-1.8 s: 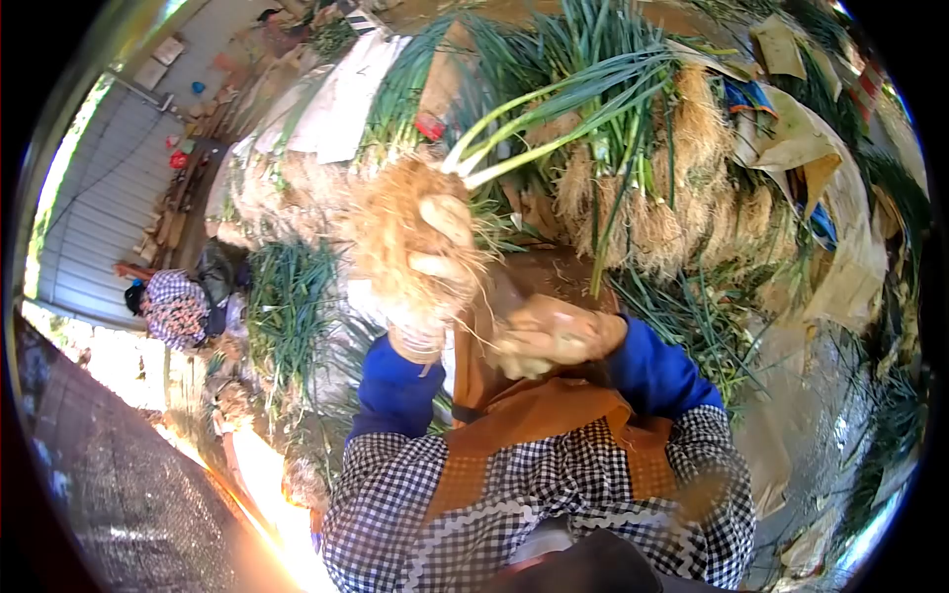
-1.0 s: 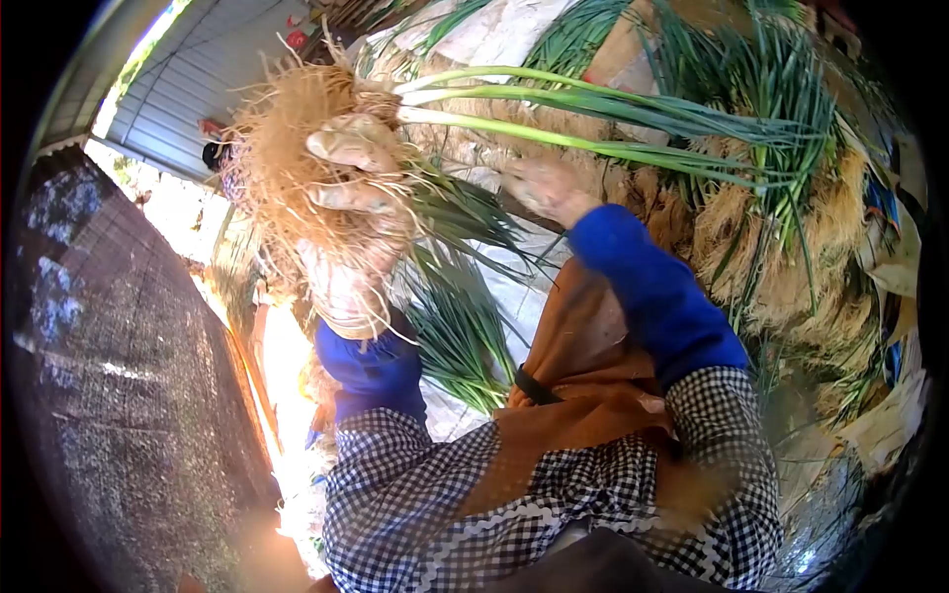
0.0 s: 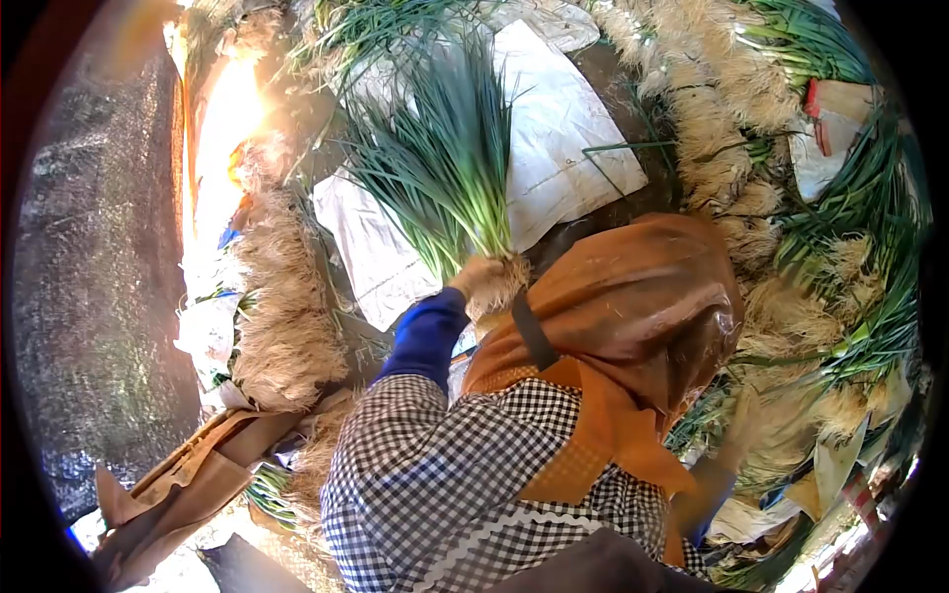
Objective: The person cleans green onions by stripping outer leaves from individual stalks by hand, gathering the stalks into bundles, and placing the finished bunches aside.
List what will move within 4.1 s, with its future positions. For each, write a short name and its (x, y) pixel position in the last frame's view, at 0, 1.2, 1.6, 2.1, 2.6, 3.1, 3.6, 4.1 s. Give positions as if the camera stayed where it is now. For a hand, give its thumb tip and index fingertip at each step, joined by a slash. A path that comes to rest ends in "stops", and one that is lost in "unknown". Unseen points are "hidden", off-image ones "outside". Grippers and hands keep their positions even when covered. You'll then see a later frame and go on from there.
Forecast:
bunch of green onions: hidden hidden (798, 401) (807, 415) (804, 387) (796, 394) (789, 409) (861, 363)
left hand: (505, 269)/(510, 259) (783, 362)/(793, 345) (746, 426)/(739, 428) (750, 437)/(738, 441) (738, 409)/(738, 402) (732, 420)/(726, 412) (738, 426)/(733, 431) (829, 378)/(814, 391)
right hand: (746, 398)/(747, 387) (834, 369)/(842, 363) (761, 425)/(758, 418) (796, 423)/(814, 427) (697, 463)/(703, 463) (755, 417)/(746, 410) (761, 431)/(761, 416) (799, 433)/(793, 433)

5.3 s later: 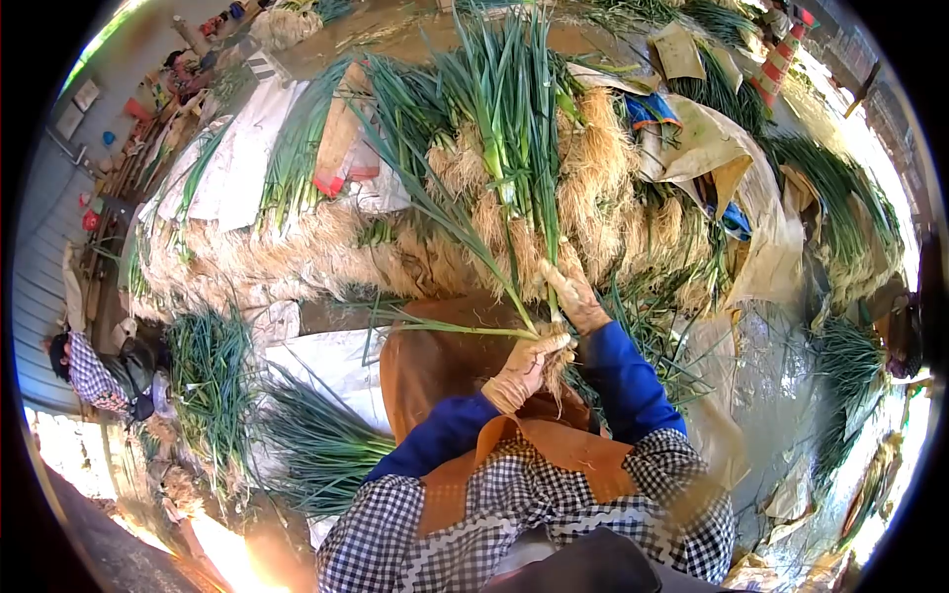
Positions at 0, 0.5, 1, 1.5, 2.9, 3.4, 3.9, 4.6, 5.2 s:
bunch of green onions: (522, 274) (508, 259) (509, 263) (497, 248) (514, 261) (517, 260) (502, 260) (504, 257) (512, 258)
left hand: (559, 336)/(559, 337) (520, 318)/(523, 319) (526, 326)/(536, 325) (506, 317)/(524, 312) (539, 331)/(540, 317) (544, 332)/(535, 321) (520, 322)/(517, 310) (524, 334)/(532, 328) (526, 313)/(533, 313)
right hand: (539, 274)/(530, 277) (618, 372)/(640, 367) (534, 262)/(533, 273) (611, 322)/(613, 312) (563, 319)/(577, 309) (571, 325)/(585, 303) (573, 363)/(570, 361) (533, 284)/(529, 272) (580, 336)/(587, 319)

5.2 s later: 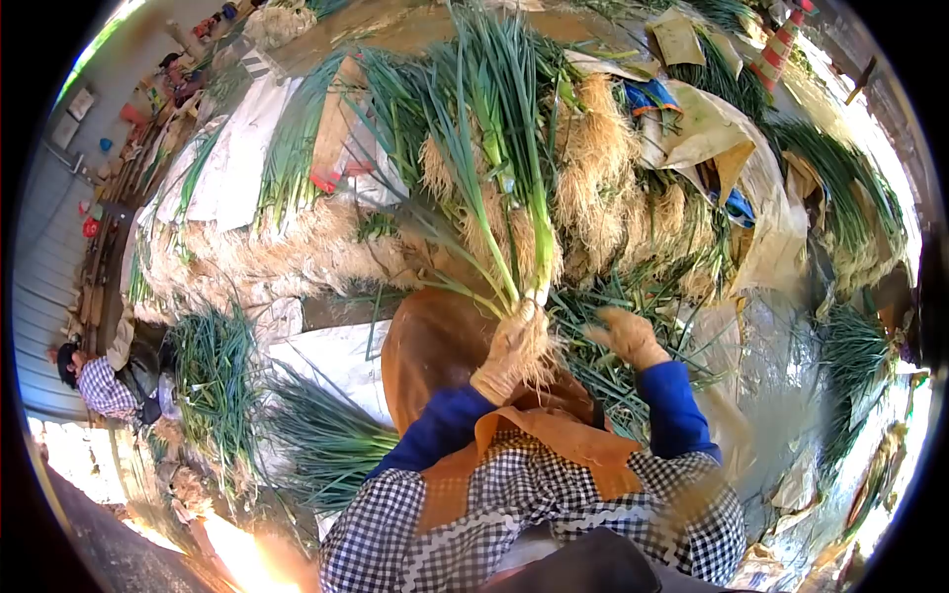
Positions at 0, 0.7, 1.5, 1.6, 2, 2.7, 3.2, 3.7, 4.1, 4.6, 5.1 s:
bunch of green onions: (512, 249) (512, 251) (518, 250) (515, 244) (500, 248) (460, 215) (486, 268) (487, 267) (490, 266) (474, 266) (477, 269)
left hand: (527, 305)/(534, 304) (525, 308)/(533, 308) (538, 315)/(546, 308) (534, 305)/(542, 300) (520, 298)/(532, 302) (475, 297)/(491, 271) (553, 346)/(561, 327) (541, 328)/(547, 323) (559, 331)/(561, 315) (537, 320)/(543, 313) (527, 320)/(541, 316)
right hand: (583, 327)/(590, 309) (582, 325)/(586, 317) (552, 292)/(552, 282) (540, 296)/(546, 275) (619, 258)/(612, 264) (567, 209)/(557, 216) (549, 251)/(573, 242) (565, 323)/(579, 330) (620, 260)/(614, 266) (603, 335)/(587, 344) (658, 330)/(650, 315)

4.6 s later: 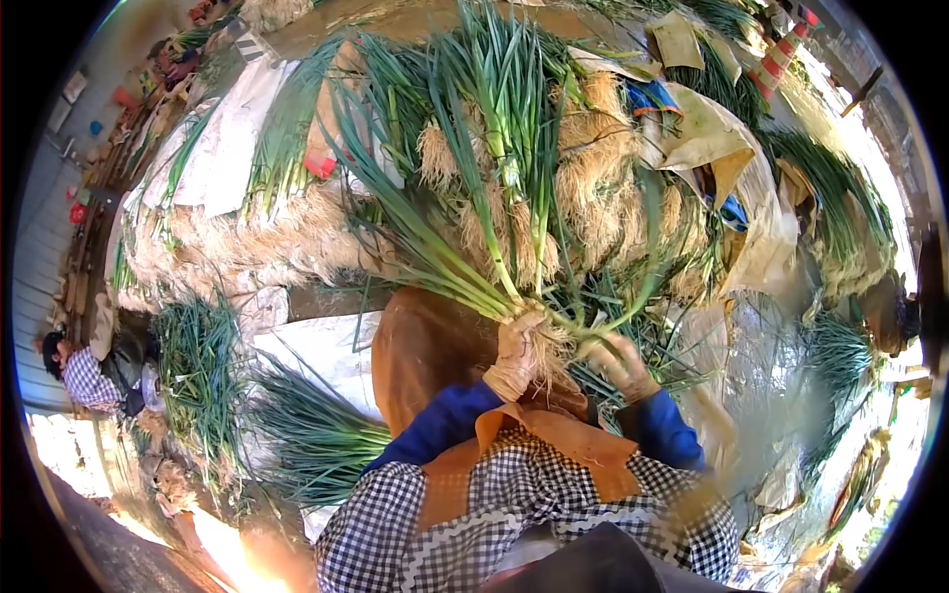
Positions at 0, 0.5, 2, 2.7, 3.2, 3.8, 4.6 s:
bunch of green onions: (472, 259) (475, 262) (480, 275) (481, 273) (485, 275) (473, 269) (483, 274)
left hand: (535, 315)/(540, 309) (524, 315)/(539, 311) (541, 331)/(545, 326) (546, 335)/(549, 329) (542, 337)/(543, 327) (531, 329)/(533, 320) (538, 332)/(541, 321)
right hand: (602, 333)/(586, 342) (651, 328)/(644, 313) (577, 264)/(566, 248) (562, 321)/(561, 318) (623, 303)/(616, 309) (622, 407)/(618, 409) (708, 340)/(696, 345)

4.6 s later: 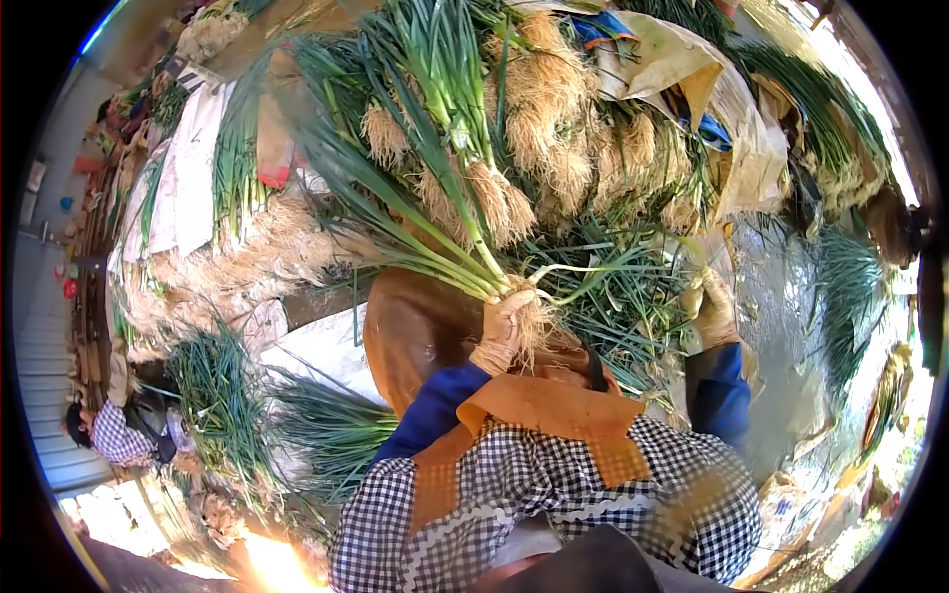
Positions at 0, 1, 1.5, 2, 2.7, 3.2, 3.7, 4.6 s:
bunch of green onions: (452, 245) (451, 240) (449, 245) (438, 269) (413, 230) (458, 246) (454, 235) (457, 242)
single green onion stalk: (694, 270) (598, 322) (607, 366) (506, 211) hidden hidden hidden hidden
left hand: (521, 293)/(523, 280) (527, 289)/(526, 276) (518, 300)/(522, 286) (520, 350)/(524, 316) (473, 289)/(487, 274) (519, 305)/(546, 291) (508, 287)/(518, 273) (531, 298)/(532, 286)
right hand: (705, 273)/(694, 280) (582, 300)/(565, 312) (598, 374)/(589, 384) (476, 255)/(457, 216) (482, 151)/(488, 142) (531, 216)/(526, 203) (614, 298)/(615, 288) (550, 213)/(557, 213)

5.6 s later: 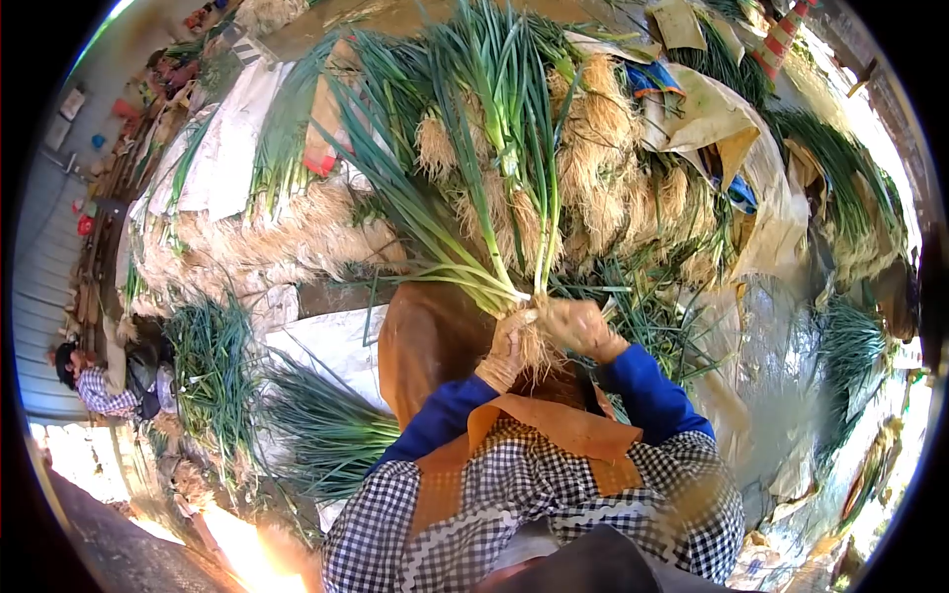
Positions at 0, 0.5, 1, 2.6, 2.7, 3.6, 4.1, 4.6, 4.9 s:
bunch of green onions: (486, 259) (485, 257) (466, 227) (459, 228) (426, 208) (421, 227) (480, 260) (502, 250) (492, 244)
small clump of green onions: hidden hidden hidden (524, 174) (524, 174) (533, 154) (606, 212) hidden hidden
left hand: (512, 318)/(535, 311) (529, 315)/(540, 307) (498, 297)/(528, 278) (482, 288)/(493, 286) (435, 284)/(445, 280) (444, 291)/(449, 273) (524, 320)/(542, 296) (526, 308)/(540, 294) (509, 304)/(527, 295)
right hand: (543, 321)/(543, 318) (541, 288)/(533, 276) (552, 199)/(547, 226) (592, 262)/(582, 248) (546, 212)/(546, 205) (547, 154)/(529, 149) (608, 263)/(596, 245) (547, 237)/(549, 223) (615, 320)/(621, 317)

